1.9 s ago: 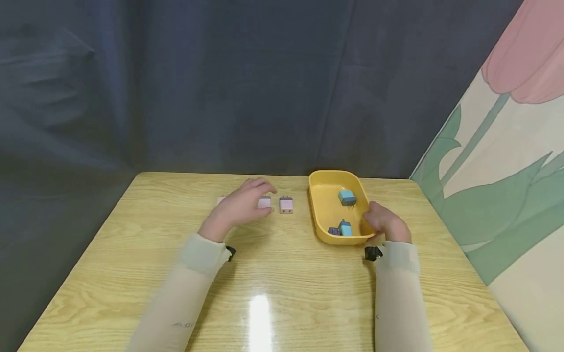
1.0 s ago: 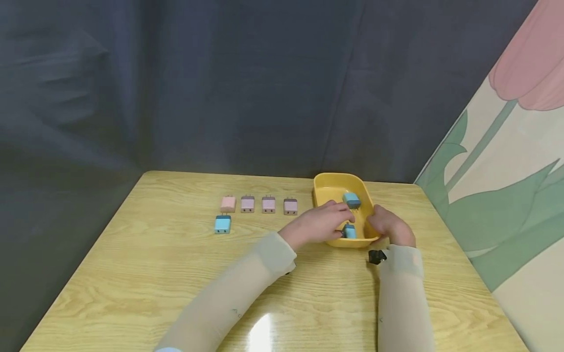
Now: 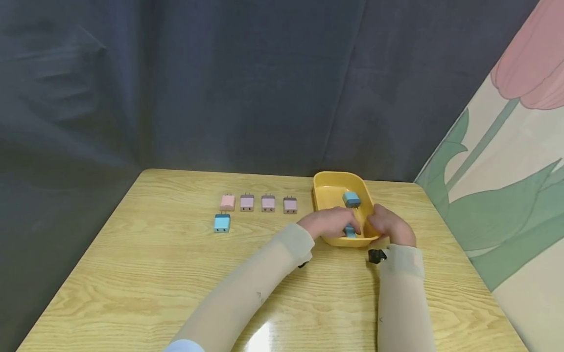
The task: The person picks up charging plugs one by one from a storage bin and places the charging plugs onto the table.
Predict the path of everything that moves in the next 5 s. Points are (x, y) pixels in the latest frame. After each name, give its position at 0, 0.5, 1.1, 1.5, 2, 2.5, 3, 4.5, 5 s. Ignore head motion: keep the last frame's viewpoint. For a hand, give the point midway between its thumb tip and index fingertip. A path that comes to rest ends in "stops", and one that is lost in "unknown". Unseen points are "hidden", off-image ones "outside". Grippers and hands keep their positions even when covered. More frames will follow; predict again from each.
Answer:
blue charging plug: (350, 232) (348, 228) (347, 226) (348, 228) (348, 228) (348, 226) (350, 225) (341, 215) (329, 211)
left hand: (359, 233) (356, 231) (356, 226) (354, 226) (353, 225) (356, 224) (358, 224) (351, 215) (339, 211)

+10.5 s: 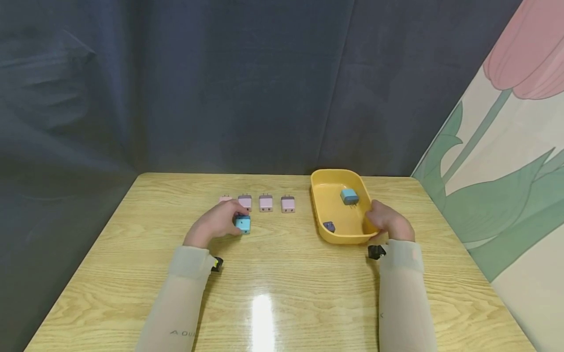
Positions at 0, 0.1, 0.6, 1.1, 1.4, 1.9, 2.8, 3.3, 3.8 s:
left hand: (252, 224) (252, 224) (251, 222) (252, 222) (252, 222) (252, 222) (252, 222) (257, 213) unknown

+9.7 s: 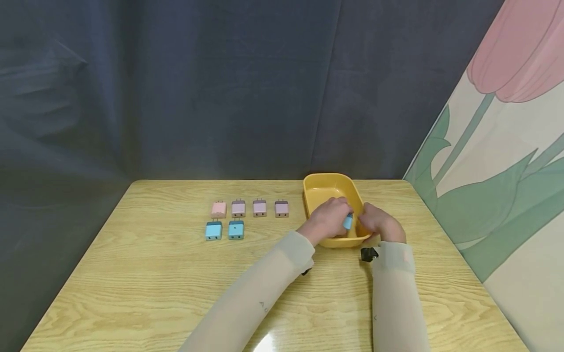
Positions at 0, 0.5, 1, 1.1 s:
blue charging plug: (348, 222) (344, 218) (331, 211) hidden
left hand: (355, 223) (352, 219) (341, 211) unknown

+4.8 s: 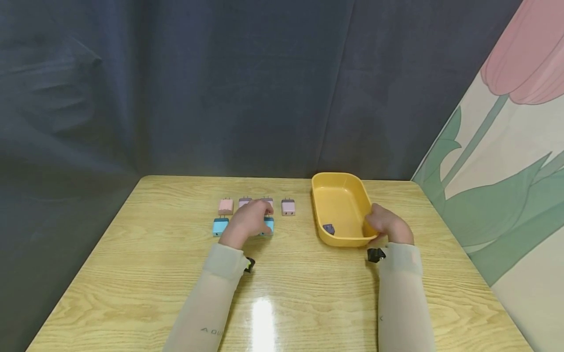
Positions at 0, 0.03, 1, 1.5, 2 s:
left hand: (279, 222) (279, 222) (279, 222) (284, 217) (334, 215)

